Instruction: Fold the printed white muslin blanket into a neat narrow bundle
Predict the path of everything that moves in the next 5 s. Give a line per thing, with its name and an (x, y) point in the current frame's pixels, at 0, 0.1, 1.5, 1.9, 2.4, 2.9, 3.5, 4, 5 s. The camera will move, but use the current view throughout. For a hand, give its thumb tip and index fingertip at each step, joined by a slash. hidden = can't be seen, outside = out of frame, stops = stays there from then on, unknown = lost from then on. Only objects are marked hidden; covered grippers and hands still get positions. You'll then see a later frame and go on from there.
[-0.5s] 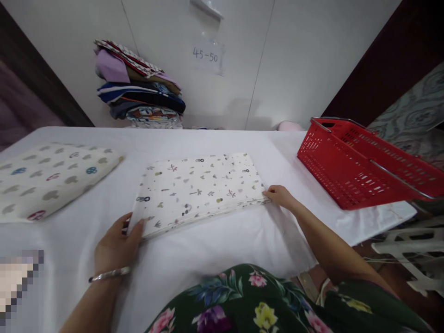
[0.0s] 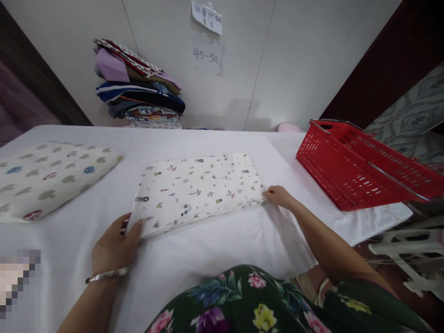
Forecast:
printed white muslin blanket: (198, 191) (198, 191) (201, 190) (205, 191) (215, 194) (215, 196) (213, 193) (210, 195) (203, 197)
left hand: (142, 220)/(132, 215) (142, 220)/(131, 216) (139, 221)/(130, 214) (137, 225)/(130, 216) (147, 234)/(141, 221) (142, 247)/(137, 232) (152, 235)/(151, 219) (166, 203)/(156, 192) (173, 189)/(161, 179)
right hand: (264, 193)/(268, 198) (264, 194)/(269, 199) (265, 199)/(267, 202) (264, 198)/(266, 200) (266, 195)/(271, 189) (264, 197)/(264, 184) (232, 202)/(231, 191) (211, 196)/(210, 185) (245, 153)/(244, 154)

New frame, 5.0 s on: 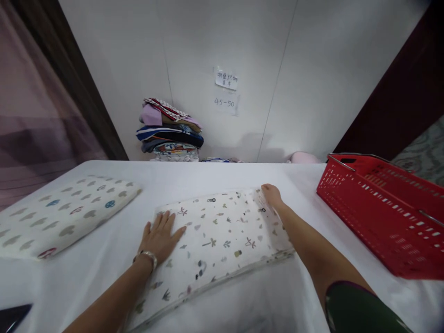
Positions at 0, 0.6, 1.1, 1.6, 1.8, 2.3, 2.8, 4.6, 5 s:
right hand: (260, 188)/(259, 188) (262, 199)/(265, 200) (268, 211)/(273, 213) (269, 210)/(275, 215) (269, 211)/(273, 214) (268, 206)/(272, 214) (269, 210)/(270, 210) unknown

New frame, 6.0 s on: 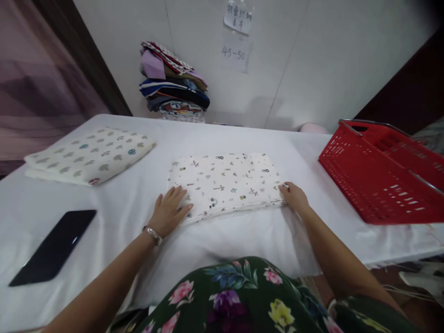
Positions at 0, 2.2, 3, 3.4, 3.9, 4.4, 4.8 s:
printed white muslin blanket: (224, 184) (259, 178) (224, 187) (223, 187) (223, 189) (221, 138) (227, 163)
left hand: (188, 205)/(186, 192) (238, 185)/(240, 179) (152, 168)/(171, 172) (173, 159)/(172, 163) (181, 157)/(177, 156) (152, 87)/(154, 88) (161, 185)/(158, 175)

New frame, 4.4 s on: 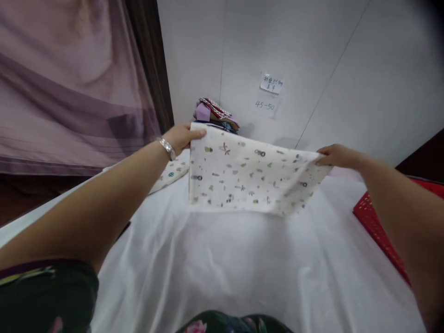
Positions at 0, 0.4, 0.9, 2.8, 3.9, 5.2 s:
printed white muslin blanket: (251, 176) (253, 200) (247, 228) (278, 230) (281, 231) (256, 216)
left hand: (207, 134)/(208, 134) (194, 211)/(193, 201) (183, 263)/(188, 256) (294, 242)/(284, 220) (269, 220)/(262, 207) (244, 188)/(236, 181)

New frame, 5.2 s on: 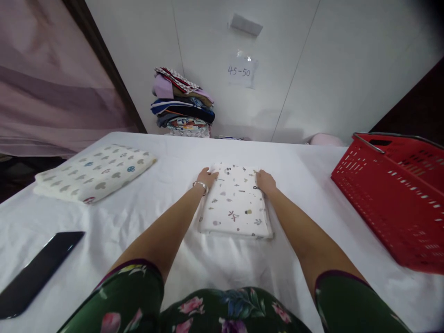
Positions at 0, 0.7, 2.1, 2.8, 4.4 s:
left hand: (218, 172)/(210, 166) (246, 227)/(251, 221) (209, 207)/(203, 199) (214, 202)/(207, 194) (219, 174)/(213, 170)
right hand: (256, 174)/(256, 175) (269, 223)/(269, 224) (266, 218)/(274, 226) (261, 200)/(267, 205) (256, 171)/(258, 176)

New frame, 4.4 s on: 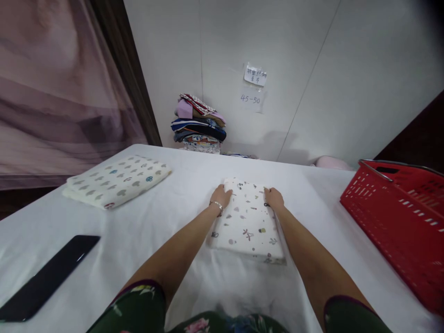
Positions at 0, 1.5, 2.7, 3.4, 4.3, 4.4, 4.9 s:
printed white muslin blanket: (246, 217) (243, 212) (240, 230) (242, 237) (249, 241) stops
left hand: (231, 189)/(224, 185) (245, 219)/(242, 206) (221, 237)/(223, 239) (215, 221)/(219, 229) (221, 199)/(218, 192) (222, 199)/(220, 196) (217, 203)/(209, 197)
right hand: (266, 189)/(267, 194) (253, 223)/(258, 210) (268, 228)/(272, 221) (262, 229)/(265, 220) (265, 223)/(259, 225) (265, 222)/(262, 219) (266, 218)/(260, 223)

